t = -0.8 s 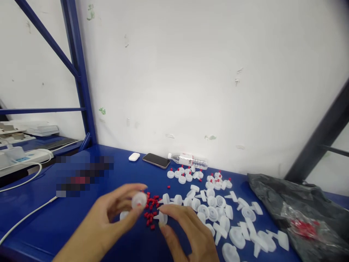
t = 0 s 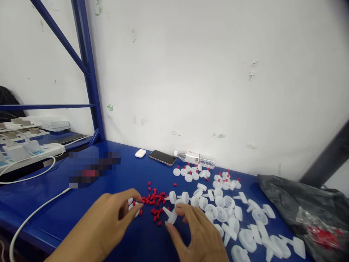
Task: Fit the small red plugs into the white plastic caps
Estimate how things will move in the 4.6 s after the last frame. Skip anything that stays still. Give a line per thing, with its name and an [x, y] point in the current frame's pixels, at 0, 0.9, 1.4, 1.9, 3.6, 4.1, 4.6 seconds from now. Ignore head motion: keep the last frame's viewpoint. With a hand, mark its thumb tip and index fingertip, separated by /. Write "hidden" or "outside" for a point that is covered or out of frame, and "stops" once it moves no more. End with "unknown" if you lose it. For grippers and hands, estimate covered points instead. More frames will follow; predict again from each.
white plastic cap: [172, 215] [171, 222] [173, 220] [169, 227] hidden hidden hidden
small red plug: hidden [158, 204] [164, 214] hidden hidden hidden hidden
left hand: [139, 200]/[139, 203] [166, 205]/[159, 210] [165, 210]/[165, 211] [165, 224]/[179, 222] [152, 212]/[158, 216] [169, 209]/[165, 209] [176, 226]/[181, 224]
right hand: [175, 220]/[175, 213] [175, 229]/[169, 207] [174, 227]/[171, 207] [165, 239]/[167, 212] [180, 213]/[175, 205] [176, 216]/[175, 206] [173, 217]/[166, 209]

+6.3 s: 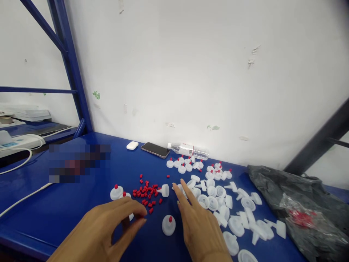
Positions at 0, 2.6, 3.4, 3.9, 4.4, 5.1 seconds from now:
white plastic cap: hidden [187, 195] [179, 197] [166, 208] [165, 209] [171, 213]
right hand: [188, 208]/[173, 187] [192, 203]/[183, 190] [181, 205]/[177, 188] [171, 217]/[165, 200] [173, 216]/[167, 201] [173, 226]/[171, 200]

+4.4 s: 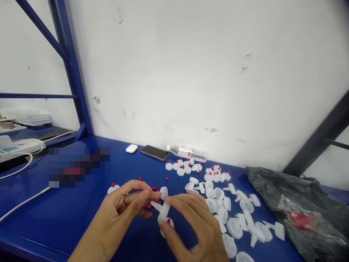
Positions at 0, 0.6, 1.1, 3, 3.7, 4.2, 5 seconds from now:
white plastic cap: [167, 228] [167, 228] [167, 228] [167, 228] [167, 228] [138, 200] hidden
white plastic cap: [163, 210] [169, 213] [162, 219] [139, 216] stops
white plastic cap: hidden hidden hidden [176, 209] [185, 200] [181, 215] [166, 225]
white plastic cap: hidden hidden hidden [200, 221] [200, 221] [200, 221] [196, 215]
small red plug: hidden hidden hidden [164, 206] [188, 207] [176, 214] [168, 219]
right hand: [170, 217]/[165, 202] [170, 226]/[168, 200] [161, 229]/[161, 211] [177, 217]/[175, 200] [179, 208]/[180, 192] [174, 215]/[170, 216] [196, 219]/[190, 207]

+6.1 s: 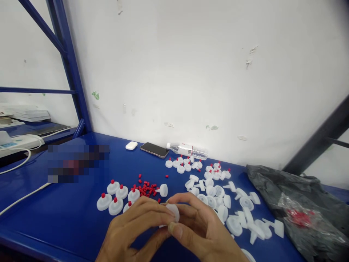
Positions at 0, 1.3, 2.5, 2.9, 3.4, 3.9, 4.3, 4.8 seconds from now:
white plastic cap: [172, 213] [187, 232] stops
white plastic cap: [163, 190] [171, 200] [182, 194] [179, 200] [175, 203] [184, 205] [193, 194] [188, 207]
small red plug: hidden hidden [165, 200] [164, 205] [164, 208] [182, 215] [191, 199] [189, 201]
left hand: [168, 226]/[174, 224] [146, 217]/[175, 198] [162, 201]/[169, 200] [160, 204]/[166, 206] [160, 213]/[160, 200] [152, 202]/[159, 195] [137, 197]/[147, 197] [138, 195]/[151, 194]
right hand: [171, 225]/[167, 207] [179, 207]/[173, 189] [183, 191]/[180, 190] [182, 197]/[175, 192] [175, 207]/[172, 194] [175, 213]/[171, 202] [186, 195]/[188, 189] [190, 195]/[183, 194]

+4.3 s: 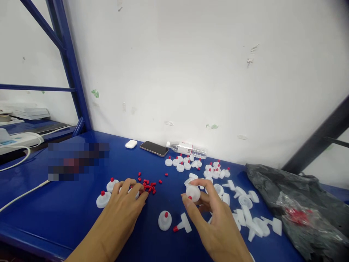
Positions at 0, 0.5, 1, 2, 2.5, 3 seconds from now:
white plastic cap: [193, 193] [187, 205] [184, 207] hidden hidden hidden
white plastic cap: hidden hidden [202, 203] [170, 215] [163, 210] [172, 207]
left hand: [137, 195]/[146, 196] [137, 193]/[151, 193] [149, 195]/[157, 195] unknown
right hand: [185, 194]/[188, 188] [189, 194]/[182, 193] [204, 199]/[198, 199] [175, 206]/[169, 207] [161, 221]/[161, 196] [168, 222]/[173, 201]

